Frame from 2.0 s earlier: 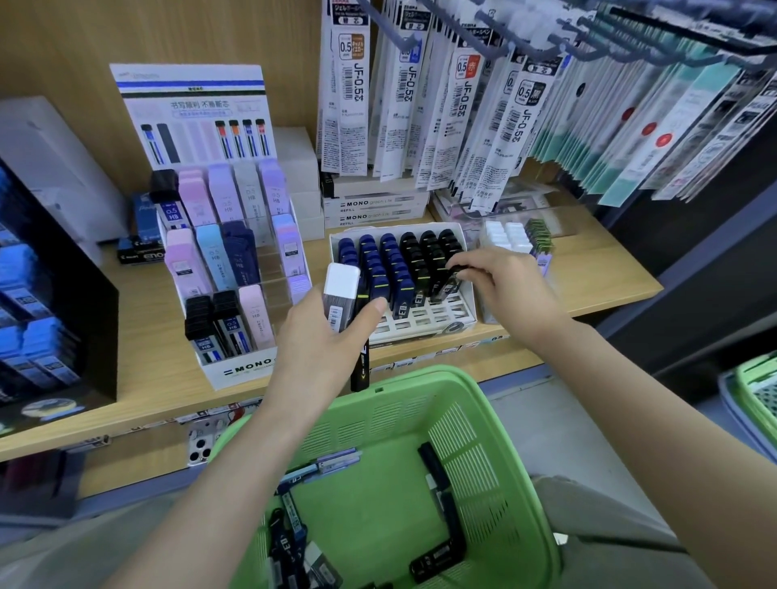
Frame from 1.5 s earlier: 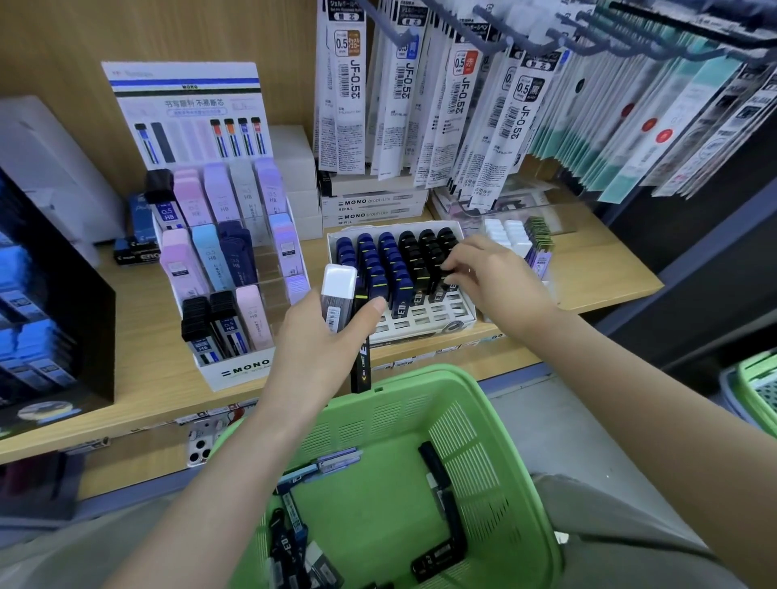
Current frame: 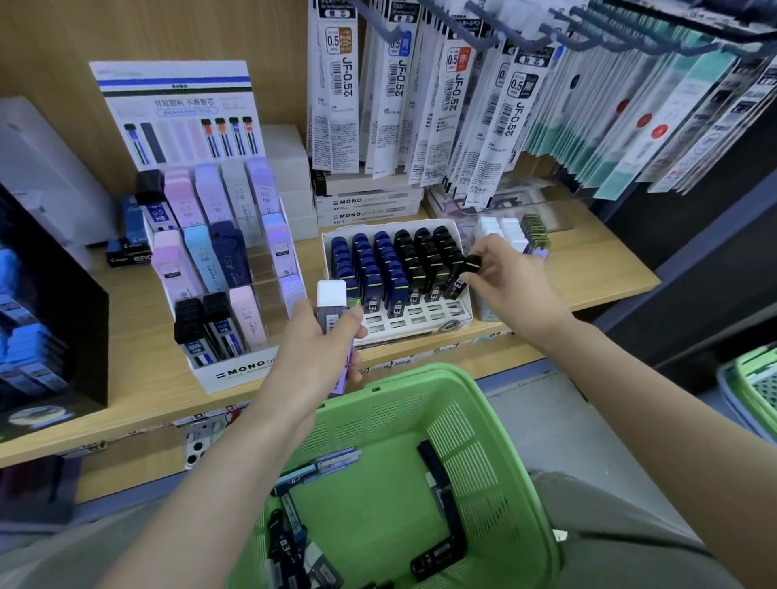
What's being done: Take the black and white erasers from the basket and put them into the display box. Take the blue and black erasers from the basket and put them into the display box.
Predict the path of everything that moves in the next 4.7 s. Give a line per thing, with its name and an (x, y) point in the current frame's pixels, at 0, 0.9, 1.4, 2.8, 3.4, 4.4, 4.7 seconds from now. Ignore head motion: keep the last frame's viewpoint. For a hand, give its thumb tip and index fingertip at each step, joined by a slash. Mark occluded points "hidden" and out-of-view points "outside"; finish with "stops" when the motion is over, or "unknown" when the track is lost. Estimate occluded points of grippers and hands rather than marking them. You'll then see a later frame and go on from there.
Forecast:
gray lead case with white cap: (331, 312) (336, 313) (345, 311) (408, 327) (511, 304) (521, 254) (519, 255)
purple lead case with green cap: (346, 352) (350, 351) (363, 344) (537, 259) stops
left hand: (356, 301)/(348, 301) (358, 302)/(353, 303) (373, 305)/(373, 301) (419, 325)/(412, 332) (515, 309)/(507, 297) (521, 282)/(514, 262) (523, 281)/(516, 262)
right hand: (463, 272)/(468, 260) (459, 260)/(464, 257) (418, 280)/(414, 283) (552, 249)/(549, 242) (517, 309)/(509, 299) (526, 248)/(522, 236) (547, 246)/(540, 242)

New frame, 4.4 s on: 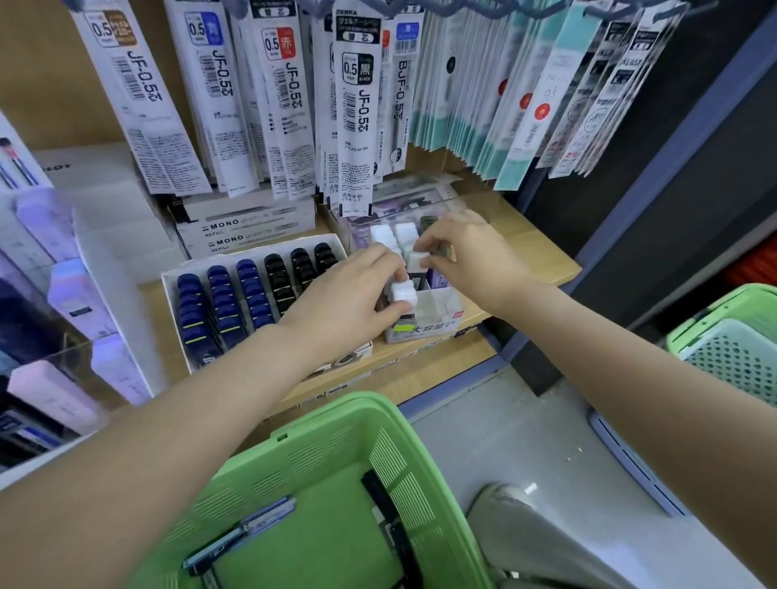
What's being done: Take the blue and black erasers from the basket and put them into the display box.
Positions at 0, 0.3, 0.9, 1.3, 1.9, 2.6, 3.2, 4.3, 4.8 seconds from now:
black lead case with yellow stripe: hidden hidden hidden hidden hidden (244, 582) outside outside outside
left hand: (413, 298)/(406, 276) (415, 297)/(408, 276) (343, 453)/(338, 433) outside/(268, 581) outside (257, 551)/(257, 563) outside outside outside
right hand: (423, 257)/(418, 243) (445, 251)/(438, 247) (426, 369)/(422, 360) (328, 585)/(309, 564) outside outside outside outside outside/(184, 576)

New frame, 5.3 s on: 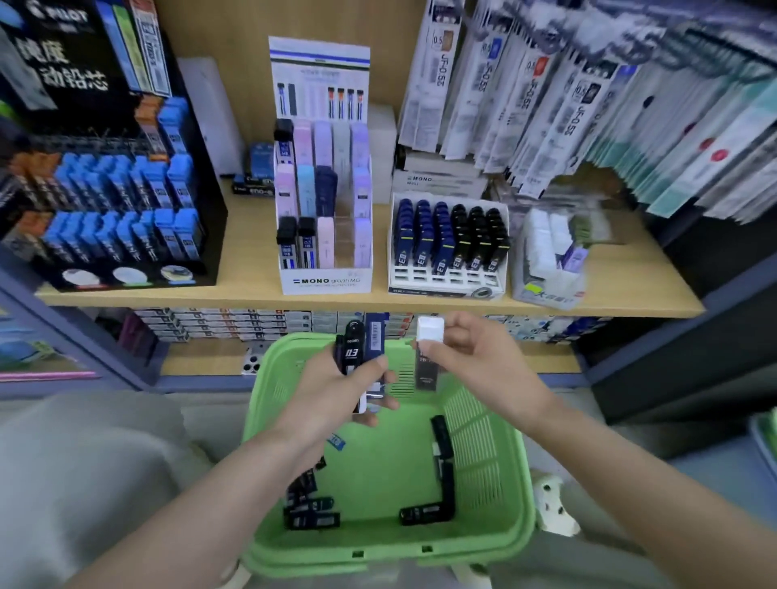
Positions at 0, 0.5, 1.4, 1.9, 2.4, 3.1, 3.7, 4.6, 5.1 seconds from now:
gray lead case with white cap: (427, 350) (539, 247) (563, 249) stops
navy flat lead case: (375, 347) (398, 268) (464, 267) (469, 278) (476, 250) (440, 296) (376, 196) (323, 189) (320, 189)
black lead case with yellow stripe: (352, 347) (377, 262) (447, 262) (450, 268) (420, 253) (423, 261) (301, 214) (222, 185) (232, 188)
left hand: (388, 355)/(388, 351) (407, 277)/(404, 270) (471, 276)/(467, 268) (479, 285)/(473, 279) (453, 245)/(452, 259) (444, 277)/(445, 272) (328, 219)/(322, 226) (248, 186)/(247, 195) (259, 191)/(256, 198)
right hand: (415, 343)/(417, 330) (545, 233)/(550, 233) (567, 249)/(565, 242) (519, 230)/(508, 240) (492, 254)/(496, 244) (444, 271)/(446, 257) (392, 188)/(390, 175) (332, 173)/(325, 165) (327, 176)/(316, 161)

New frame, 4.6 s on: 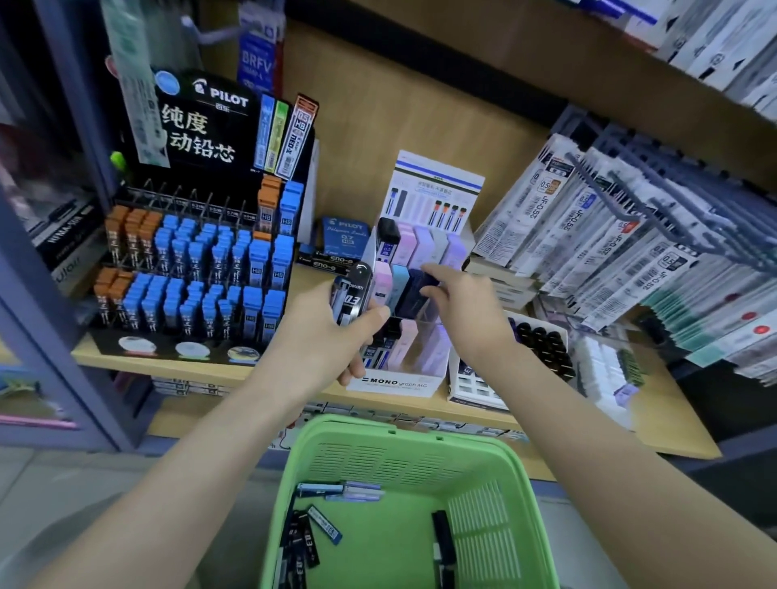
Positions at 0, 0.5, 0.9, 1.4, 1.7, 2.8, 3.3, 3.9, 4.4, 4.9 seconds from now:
black lead case with yellow stripe: (353, 295) (360, 298) (354, 295) (363, 297) (373, 304) (514, 360) (521, 382) (574, 385) (556, 383) (549, 383)
gray lead case with white cap: hidden hidden hidden hidden hidden (472, 348) (497, 351) (517, 376) stops
black MONO lead case with blue and white stripes: hidden hidden hidden hidden hidden (435, 339) (453, 342) (478, 368) stops
left hand: (382, 303)/(374, 308) (390, 307)/(380, 310) (383, 305)/(376, 309) (391, 306)/(382, 307) (409, 310)/(396, 311) (489, 354)/(473, 343) (492, 366)/(495, 346) (515, 387)/(506, 379) stops
right hand: (433, 283)/(422, 270) (428, 285)/(417, 266) (427, 298)/(417, 275) (428, 296)/(423, 278) (431, 287)/(426, 262) (527, 375)/(535, 361) (523, 406)/(539, 374) (585, 380)/(585, 373) (569, 378)/(556, 371) (561, 375)/(553, 368)

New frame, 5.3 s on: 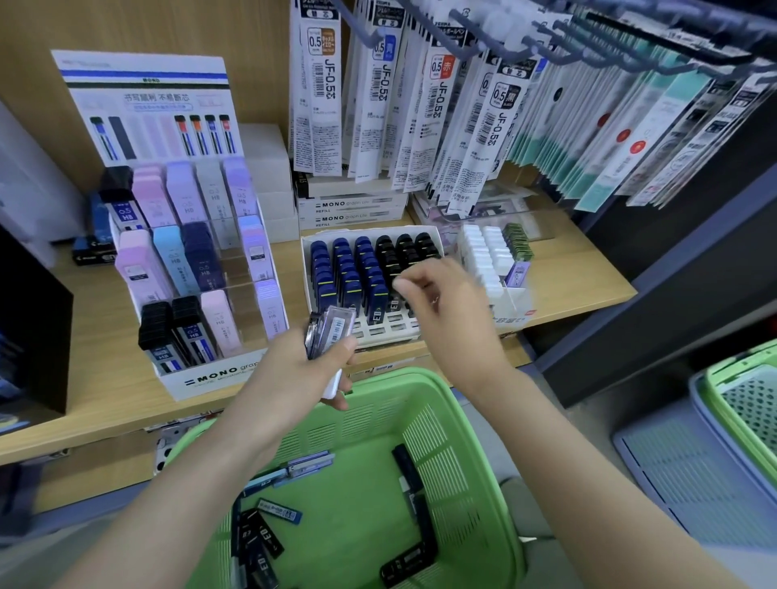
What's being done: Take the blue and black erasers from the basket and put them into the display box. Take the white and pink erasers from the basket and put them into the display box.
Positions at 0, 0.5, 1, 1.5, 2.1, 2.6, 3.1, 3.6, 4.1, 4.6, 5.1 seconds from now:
gray lead case with white cap: (334, 349) (348, 321) (444, 286) (522, 258) (511, 272) stops
black MONO lead case with blue and white stripes: (313, 336) (296, 326) (331, 320) (371, 313) (374, 319) (371, 351) (380, 315) (345, 322) (305, 328) (229, 322) (227, 320)
left hand: (351, 332)/(354, 327) (336, 320)/(335, 329) (356, 306)/(337, 309) (377, 307)/(375, 328) (385, 310)/(383, 331) (374, 320)/(397, 324) (357, 305)/(364, 322) (330, 300)/(325, 290) (192, 352)/(191, 344) (158, 363)/(162, 331) (149, 345)/(156, 320)
right hand: (400, 278)/(398, 280) (373, 316)/(382, 308) (425, 286)/(446, 263) (529, 248)/(536, 245) (508, 269)/(509, 264) (449, 280)/(435, 281) (401, 320)/(410, 309) (348, 362)/(352, 330) (303, 332)/(297, 332) (190, 321)/(187, 304) (183, 325)/(187, 314)

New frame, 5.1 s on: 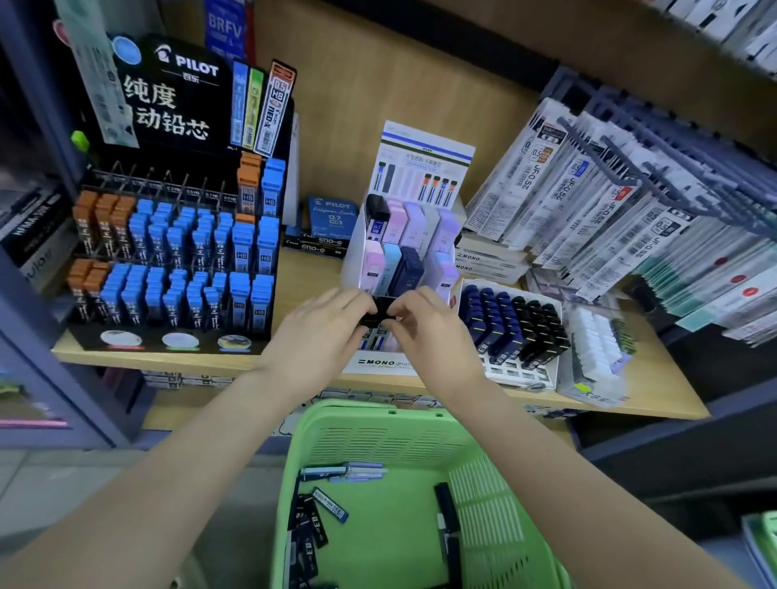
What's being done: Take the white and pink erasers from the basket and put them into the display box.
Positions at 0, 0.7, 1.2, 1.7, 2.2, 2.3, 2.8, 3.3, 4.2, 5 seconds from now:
dark blue slim lead case: hidden hidden hidden (346, 549) (361, 574) (360, 575) (359, 544) hidden hidden (392, 498)
black MONO lead case with blue and white stripes: outside outside outside outside outside outside (380, 513) (339, 494) (323, 482) (392, 522)
small blue lead case with white label: (330, 504) (330, 504) (330, 504) (330, 504) (330, 504) (330, 504) (330, 504) (330, 504) (327, 530) (420, 469)
black lead case with yellow stripe: (316, 522) (316, 522) (316, 522) (316, 522) (316, 522) (316, 522) (316, 522) (316, 522) (322, 537) (412, 466)
left hand: (365, 324)/(371, 308) (383, 486)/(387, 459) outside (354, 551)/(349, 559) (377, 560)/(379, 565) (374, 557)/(378, 561) (377, 485)/(368, 493) (338, 478)/(339, 486) (338, 477)/(325, 479) (408, 493)/(410, 496)
right hand: (387, 317)/(388, 310) (428, 498)/(417, 478) (410, 580)/(399, 562) outside outside outside (360, 505)/(363, 508) (344, 537)/(352, 500) (315, 544)/(322, 538) (404, 476)/(392, 473)

